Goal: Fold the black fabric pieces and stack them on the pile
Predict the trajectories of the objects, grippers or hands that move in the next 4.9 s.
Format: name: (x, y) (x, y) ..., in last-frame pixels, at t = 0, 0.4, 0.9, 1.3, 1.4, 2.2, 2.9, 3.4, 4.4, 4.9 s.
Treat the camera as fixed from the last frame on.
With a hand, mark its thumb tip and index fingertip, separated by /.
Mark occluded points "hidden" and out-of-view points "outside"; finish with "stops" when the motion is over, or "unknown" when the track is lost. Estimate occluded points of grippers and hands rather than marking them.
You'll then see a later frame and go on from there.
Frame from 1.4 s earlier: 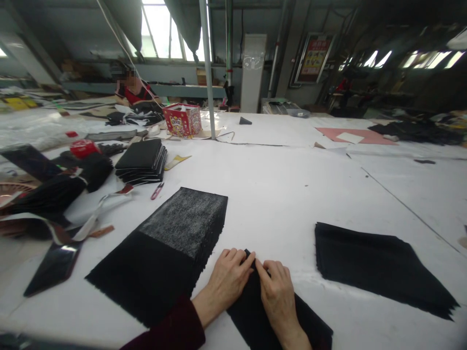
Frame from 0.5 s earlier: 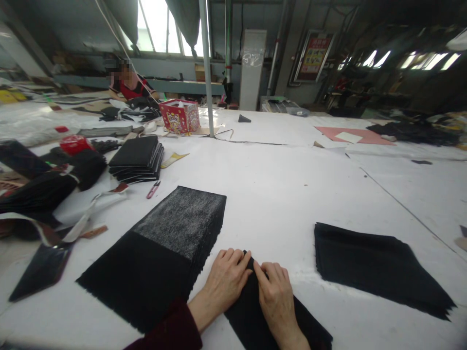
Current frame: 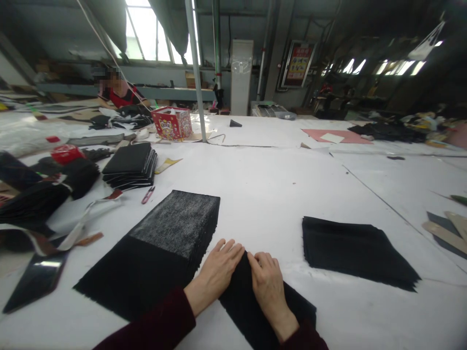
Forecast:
black fabric piece: (254, 303) (252, 293) (252, 291) (254, 291) (255, 293) (261, 301) (265, 301) (266, 300) (268, 306) (269, 303)
left hand: (233, 261)/(246, 249) (237, 249)/(249, 241) (237, 251)/(252, 242) (239, 253)/(254, 243) (238, 254)/(254, 244) (244, 261)/(262, 250) (250, 264)/(273, 255) (256, 269)/(275, 263) (273, 286)/(298, 282) (273, 287)/(298, 281)
right hand: (255, 262)/(247, 253) (254, 250)/(247, 246) (258, 252)/(251, 249) (262, 256)/(254, 252) (264, 257)/(256, 254) (275, 268)/(265, 263) (291, 281)/(280, 277) (296, 289)/(285, 282) (311, 305)/(298, 293) (325, 308)/(308, 289)

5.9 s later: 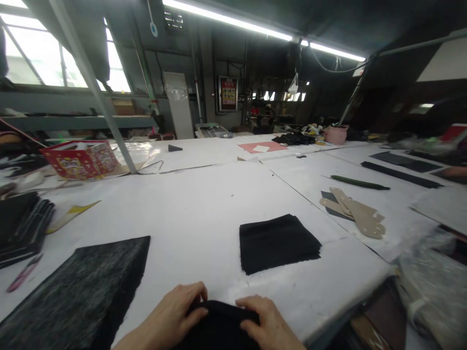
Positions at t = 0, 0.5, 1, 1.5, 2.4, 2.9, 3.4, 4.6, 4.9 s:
black fabric piece: (219, 329) (279, 247) (279, 244) stops
black fabric piece: outside outside outside outside outside hidden hidden outside (176, 349)
left hand: (204, 309)/(206, 306) (257, 234)/(255, 236) (234, 240)/(232, 234) outside outside unknown
right hand: (250, 324)/(240, 298) (290, 229)/(283, 222) unknown

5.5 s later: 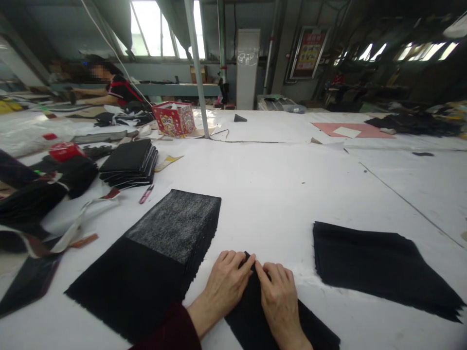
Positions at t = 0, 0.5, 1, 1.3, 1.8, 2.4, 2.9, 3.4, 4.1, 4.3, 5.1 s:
black fabric piece: (258, 315) (258, 313) (256, 313) (262, 318) (263, 315) (268, 313) (264, 314) (270, 319) (272, 318) (273, 319) (275, 322)
left hand: (249, 271)/(257, 258) (249, 270)/(255, 257) (240, 265)/(248, 248) (242, 270)/(255, 257) (242, 260)/(257, 249) (243, 254)/(260, 245) (248, 259)/(265, 250) (253, 265)/(270, 256) (260, 275)/(281, 268) (264, 278)/(285, 272) (276, 294)/(299, 289)
right hand: (264, 275)/(255, 262) (263, 276)/(254, 263) (265, 276)/(255, 264) (265, 271)/(256, 260) (269, 267)/(260, 261) (270, 262)/(265, 253) (272, 265)/(266, 260) (281, 275)/(274, 270) (295, 290)/(285, 282) (299, 294)/(288, 285) (316, 315)/(304, 302)

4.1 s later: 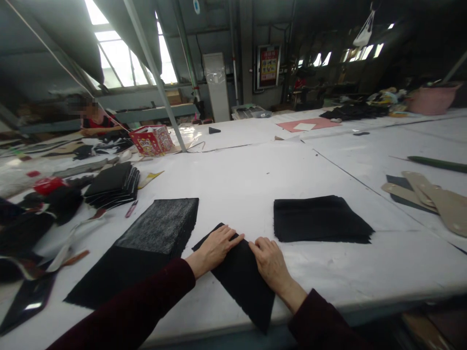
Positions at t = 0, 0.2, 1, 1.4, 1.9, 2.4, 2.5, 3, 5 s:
black fabric piece: (239, 273) (241, 274) (242, 277) (244, 276) (246, 275) (242, 272) (240, 271) (238, 267) (250, 215)
left hand: (229, 245)/(245, 237) (232, 247)/(247, 239) (241, 256)/(257, 247) (247, 258)/(262, 250) (252, 262)/(270, 254) (251, 264)/(270, 254) (252, 265)/(268, 253) (232, 244)/(241, 241) (154, 264)/(157, 268)
right hand: (256, 249)/(249, 246) (258, 251)/(251, 248) (270, 261)/(262, 256) (276, 266)/(266, 259) (278, 271)/(269, 263) (290, 277)/(279, 270) (284, 273)/(269, 255) (278, 275)/(269, 261) (236, 229)/(236, 227)

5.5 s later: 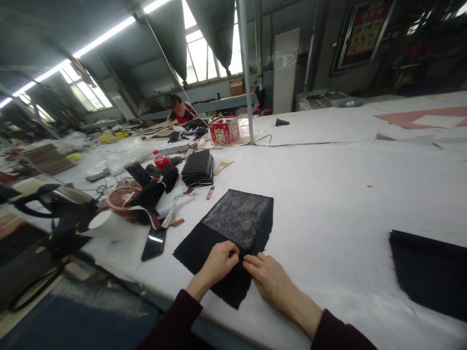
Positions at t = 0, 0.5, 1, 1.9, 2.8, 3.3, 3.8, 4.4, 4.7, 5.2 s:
black fabric piece: (208, 258) (207, 259) (205, 260) (346, 329) (339, 315) (336, 309) (334, 307) (333, 308) (335, 312) (331, 308)
right hand: (256, 272)/(243, 270) (253, 270)/(246, 273) (270, 285)/(264, 264) (344, 273)/(341, 272) (335, 275)/(324, 261) (334, 276)/(322, 261) (334, 275)/(321, 261) (333, 275)/(321, 262) (334, 276)/(322, 262) (330, 260)/(320, 254)

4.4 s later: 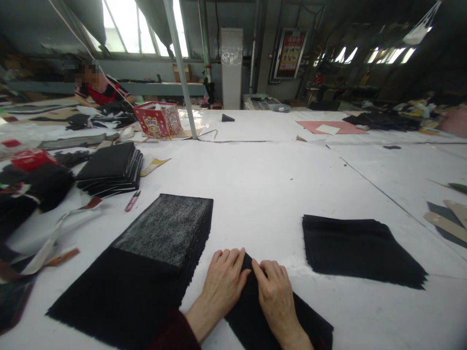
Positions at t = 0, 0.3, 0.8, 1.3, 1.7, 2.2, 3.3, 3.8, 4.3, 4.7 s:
black fabric piece: (257, 313) (258, 316) (256, 308) (257, 307) (262, 312) (266, 314) (269, 319) (271, 323) (270, 320) (269, 318)
left hand: (244, 268)/(245, 250) (240, 269)/(249, 253) (239, 257)/(252, 245) (242, 261)/(256, 248) (246, 266)/(263, 254) (255, 273)/(273, 263) (269, 289)/(288, 280) (280, 299)/(301, 290) (289, 309)/(312, 302) (291, 316)/(315, 303)
right hand: (261, 273)/(252, 261) (262, 273)/(253, 261) (260, 256)/(252, 253) (269, 266)/(260, 259) (274, 273)/(266, 266) (282, 280)/(274, 275) (307, 305)/(294, 295) (316, 316)/(302, 304) (326, 328)/(311, 314) (346, 335)/(325, 311)

